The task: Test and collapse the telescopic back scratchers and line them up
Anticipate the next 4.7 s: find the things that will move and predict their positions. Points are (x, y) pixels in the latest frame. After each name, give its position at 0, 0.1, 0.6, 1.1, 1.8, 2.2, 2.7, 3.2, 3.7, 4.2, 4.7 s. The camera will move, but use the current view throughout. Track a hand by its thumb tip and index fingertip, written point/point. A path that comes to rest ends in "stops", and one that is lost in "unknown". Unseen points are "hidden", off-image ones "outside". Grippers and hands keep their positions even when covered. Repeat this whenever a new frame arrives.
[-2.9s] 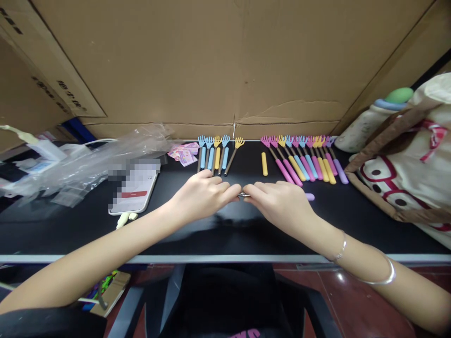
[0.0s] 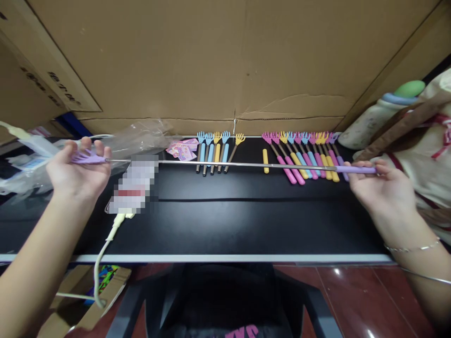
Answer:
purple telescopic back scratcher: (229, 164) (229, 165) (230, 163) (245, 172) (244, 184) (248, 181) (246, 186) (240, 164) (239, 167) (248, 181) (251, 182)
left hand: (77, 143)/(79, 146) (71, 140)/(78, 139) (102, 140)/(108, 130) (179, 171)/(182, 146) (205, 181)/(211, 159) (215, 189)/(215, 180) (234, 186)/(226, 184) (165, 165)/(152, 166) (124, 165)/(124, 162) (213, 180)/(206, 183) (231, 180)/(220, 181)
right hand: (371, 167)/(382, 169) (370, 165)/(382, 168) (349, 162)/(351, 155) (317, 171)/(307, 158) (282, 190)/(266, 182) (282, 183)/(272, 176) (242, 189)/(240, 181) (313, 169)/(311, 167) (344, 177)/(346, 172) (264, 184)/(264, 183) (248, 182)/(249, 181)

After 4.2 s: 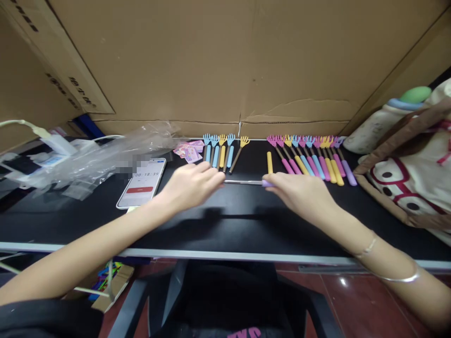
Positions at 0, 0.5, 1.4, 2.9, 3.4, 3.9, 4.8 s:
purple telescopic back scratcher: (252, 182) (255, 183) (251, 168) (242, 166) (237, 170) (239, 169) (243, 166)
left hand: (218, 180)/(212, 183) (236, 181)/(225, 182) (158, 163)/(155, 166) (137, 162)/(136, 161) (108, 149)/(100, 149) (103, 145)/(107, 149) (174, 156)/(173, 134)
right hand: (268, 185)/(267, 184) (252, 183)/(253, 182) (336, 176)/(335, 173) (351, 178)/(352, 175) (367, 173)/(376, 173) (385, 160)/(366, 162) (330, 162)/(315, 154)

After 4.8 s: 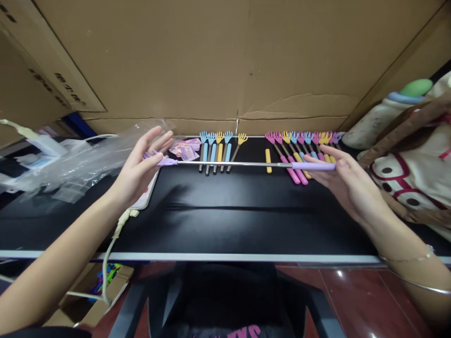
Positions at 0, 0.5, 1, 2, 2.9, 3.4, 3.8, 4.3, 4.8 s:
purple telescopic back scratcher: (241, 164) (254, 170) (247, 176) (245, 190) stops
left hand: (168, 155)/(167, 131) (197, 174)/(196, 137) (218, 178)/(222, 145) (214, 197)/(218, 186) (211, 198)/(215, 188) stops
right hand: (332, 158)/(315, 149) (316, 165)/(305, 156) (281, 176)/(272, 172) (274, 192)/(271, 191) (276, 196)/(270, 193) stops

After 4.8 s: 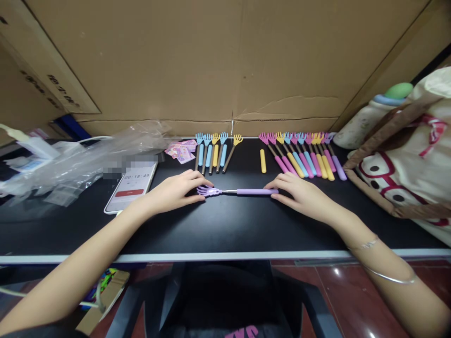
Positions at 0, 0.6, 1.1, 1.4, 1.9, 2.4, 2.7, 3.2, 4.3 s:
purple telescopic back scratcher: (239, 192) (239, 191) (238, 192) (237, 191) (238, 191) (238, 189) (238, 191) (278, 144) (264, 156)
right hand: (272, 194)/(267, 192) (272, 196)/(267, 192) (273, 195)/(267, 192) (273, 196)/(267, 192) (269, 195)/(259, 188) (246, 196)/(246, 191) (247, 194)/(245, 192) (277, 151)/(279, 141) (262, 155)/(263, 152)

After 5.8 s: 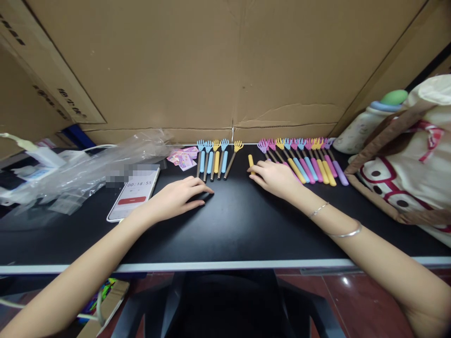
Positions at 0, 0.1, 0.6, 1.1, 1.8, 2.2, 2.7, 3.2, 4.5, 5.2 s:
yellow handle grip: (252, 164) (251, 164) (253, 164) (255, 170) (276, 141) (279, 140) (268, 151) (268, 172) (264, 174) (265, 180)
yellow-claw back scratcher with bare metal shaft: (233, 159) (233, 159) (233, 158) (242, 166) (273, 210) (253, 195) (216, 176) stops
left hand: (204, 201)/(211, 194) (204, 199)/(211, 194) (219, 179)/(228, 173) (242, 188)/(250, 183) (265, 201)/(262, 196) (243, 191)/(247, 189) (211, 176)/(212, 174) (205, 174)/(207, 171) (206, 175)/(209, 172) (207, 176)/(210, 170)
right hand: (251, 174)/(252, 173) (251, 175)/(252, 173) (254, 177)/(254, 173) (262, 172)/(262, 173) (277, 145)/(281, 142) (277, 146)/(275, 141) (269, 159)/(271, 159) (270, 176)/(270, 173) (267, 177)/(263, 176) (270, 178)/(267, 188)

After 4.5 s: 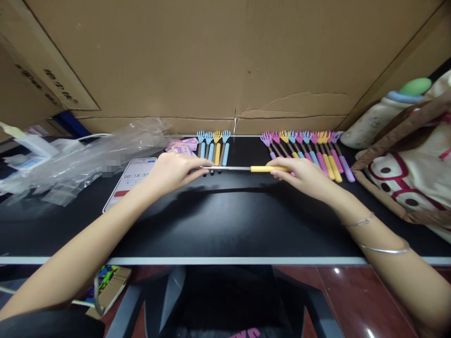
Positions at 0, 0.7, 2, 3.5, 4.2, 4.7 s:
right hand: (271, 172)/(267, 171) (275, 173)/(270, 183) (270, 178)/(268, 176) (278, 166)/(274, 169) (275, 170)/(274, 167) (276, 167)/(273, 170)

